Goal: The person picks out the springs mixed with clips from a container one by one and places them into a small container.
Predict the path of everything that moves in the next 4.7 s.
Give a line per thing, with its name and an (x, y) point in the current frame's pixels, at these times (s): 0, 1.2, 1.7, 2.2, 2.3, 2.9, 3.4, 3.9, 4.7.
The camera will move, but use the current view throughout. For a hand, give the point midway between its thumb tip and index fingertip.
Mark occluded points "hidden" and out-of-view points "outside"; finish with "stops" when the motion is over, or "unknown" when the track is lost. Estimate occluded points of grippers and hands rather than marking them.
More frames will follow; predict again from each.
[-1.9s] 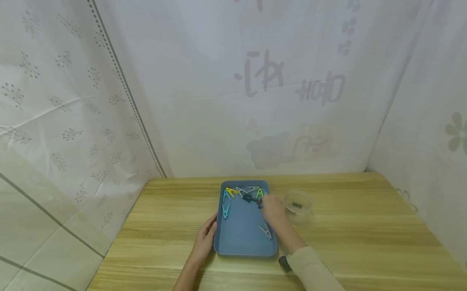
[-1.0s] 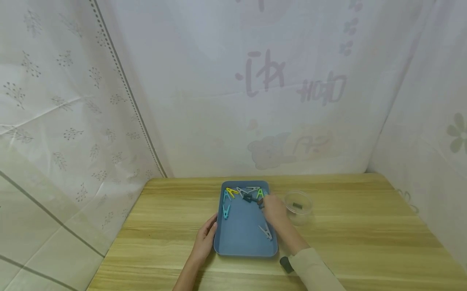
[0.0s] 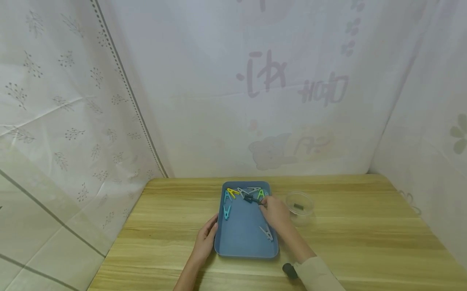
small dark coil spring: hidden (260, 202) (264, 200) (269, 198) (271, 197) (280, 196) (285, 195) (291, 195) (296, 196)
right hand: (270, 207) (270, 204) (273, 202) (279, 201) (281, 200) (290, 200) (295, 200) (301, 199) (306, 200)

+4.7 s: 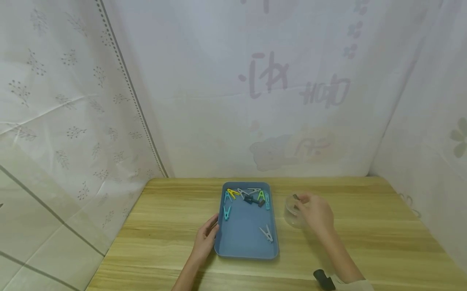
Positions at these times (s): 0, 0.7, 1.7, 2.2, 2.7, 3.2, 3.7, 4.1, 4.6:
small dark coil spring: (296, 197) (297, 198) (297, 201) (295, 205) (298, 224) stops
right hand: (306, 201) (308, 204) (308, 207) (308, 206) (310, 203) (309, 200) (307, 197) (303, 195) (299, 194)

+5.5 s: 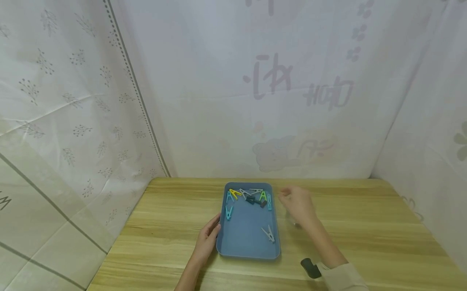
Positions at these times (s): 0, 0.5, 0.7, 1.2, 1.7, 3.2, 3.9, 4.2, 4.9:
right hand: (290, 194) (283, 197) (280, 197) (276, 200) (273, 202) (274, 206) (273, 205) (271, 207) (266, 204)

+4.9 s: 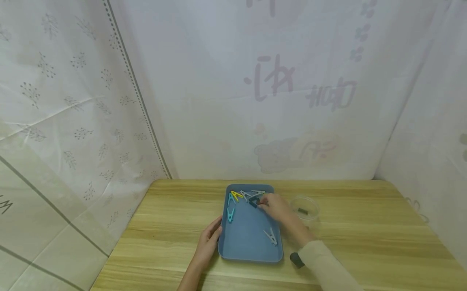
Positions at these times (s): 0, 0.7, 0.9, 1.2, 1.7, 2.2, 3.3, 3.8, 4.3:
small dark coil spring: (260, 203) (259, 198) (259, 196) (259, 195) (259, 195) (261, 194) (271, 196) (275, 196) (280, 195)
right hand: (268, 206) (268, 201) (267, 201) (267, 200) (269, 198) (271, 199) (280, 199) (284, 199) (289, 197)

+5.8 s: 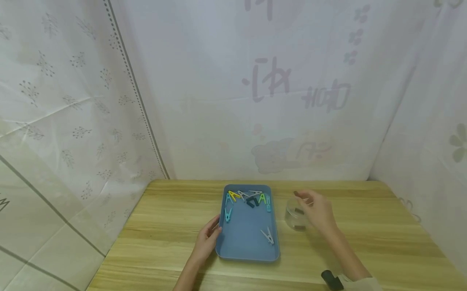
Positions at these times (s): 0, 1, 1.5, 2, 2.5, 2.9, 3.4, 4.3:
small dark coil spring: (296, 194) (302, 198) (303, 200) (302, 203) (301, 205) (299, 212) stops
right hand: (306, 197) (312, 203) (313, 204) (312, 208) (311, 209) (313, 206) (313, 202) (309, 194)

